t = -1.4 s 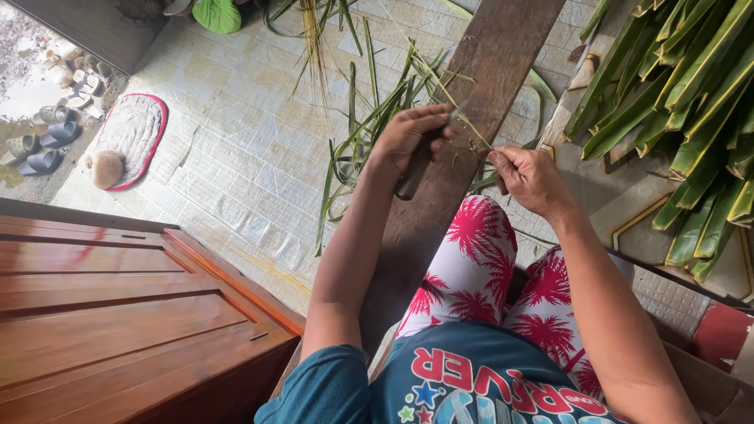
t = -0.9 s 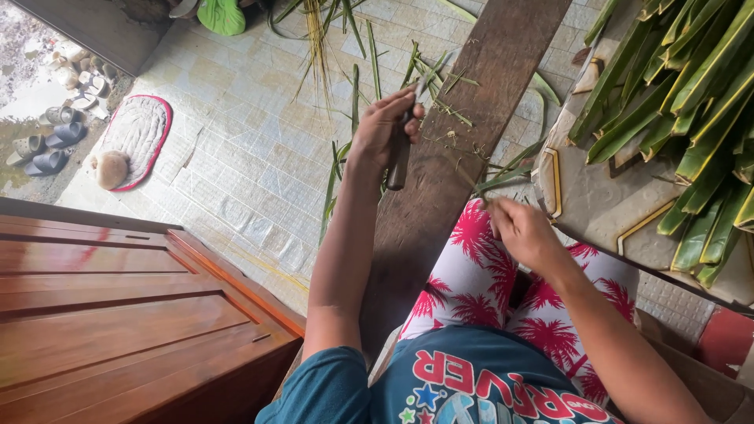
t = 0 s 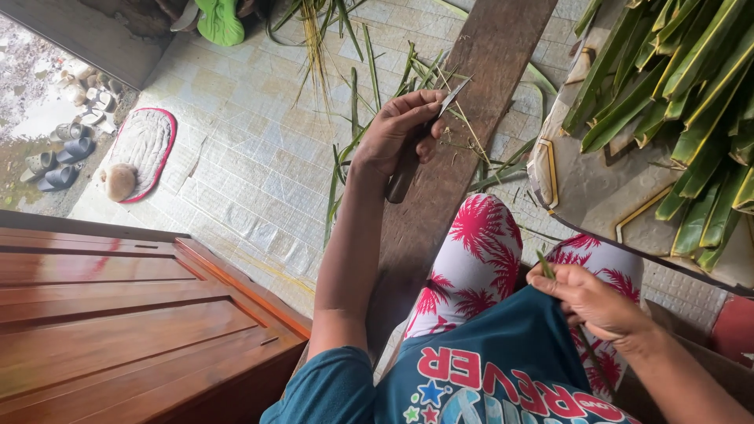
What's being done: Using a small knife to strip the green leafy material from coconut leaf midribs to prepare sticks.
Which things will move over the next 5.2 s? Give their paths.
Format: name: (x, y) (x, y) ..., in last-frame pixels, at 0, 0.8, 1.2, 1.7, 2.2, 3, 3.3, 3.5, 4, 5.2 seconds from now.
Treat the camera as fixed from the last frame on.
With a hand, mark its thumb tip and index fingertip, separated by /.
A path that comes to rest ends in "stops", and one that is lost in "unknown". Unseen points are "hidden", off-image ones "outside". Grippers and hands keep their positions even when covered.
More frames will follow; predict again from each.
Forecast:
small knife with dark wooden handle: (421, 139) (450, 169) (428, 152) (444, 157) (445, 155) (441, 156) (443, 157) (443, 157) (437, 156) (436, 160)
thin coconut leaf midrib: (543, 264) (517, 152) (487, 145) (482, 124) (467, 118) (466, 119) (467, 121) (468, 121) (460, 120) (472, 119)
left hand: (438, 107)/(446, 101) (470, 142)/(490, 122) (442, 116)/(449, 108) (459, 127)/(465, 119) (462, 129)/(469, 118) (459, 128)/(463, 118) (462, 132)/(465, 123) (461, 132)/(466, 122) (456, 128)/(459, 122) (454, 132)/(460, 120)
right hand: (530, 279)/(531, 284) (521, 165)/(501, 170) (488, 162)/(483, 159) (485, 127)/(485, 148) (480, 129)/(482, 146) (476, 136)/(479, 141) (478, 134)/(482, 139) (477, 136)/(477, 139) (469, 135)/(462, 134) (470, 129)/(471, 121)

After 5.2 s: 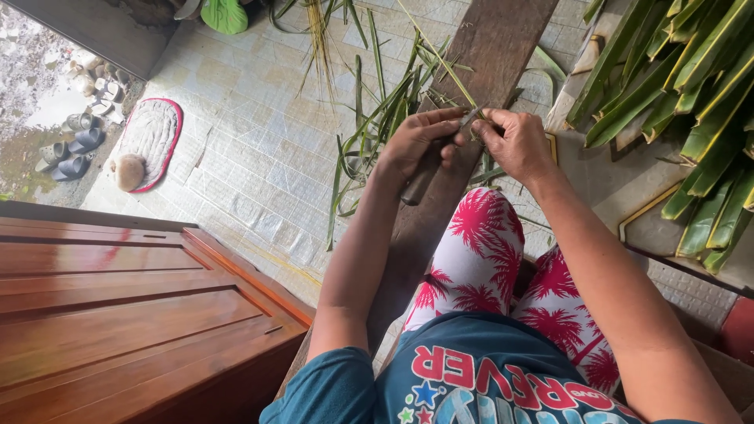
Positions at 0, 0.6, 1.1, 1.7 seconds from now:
small knife with dark wooden handle: (437, 153) (442, 145) (415, 131) (435, 148)
thin coconut leaf midrib: (476, 110) (467, 115) (454, 116) (466, 111)
left hand: (456, 123)/(463, 111) (456, 116)/(460, 108) (422, 100)/(422, 94) (453, 119)/(461, 109)
right hand: (474, 120)/(475, 111) (474, 126)/(474, 115) (468, 134)/(460, 122) (470, 122)/(470, 117)

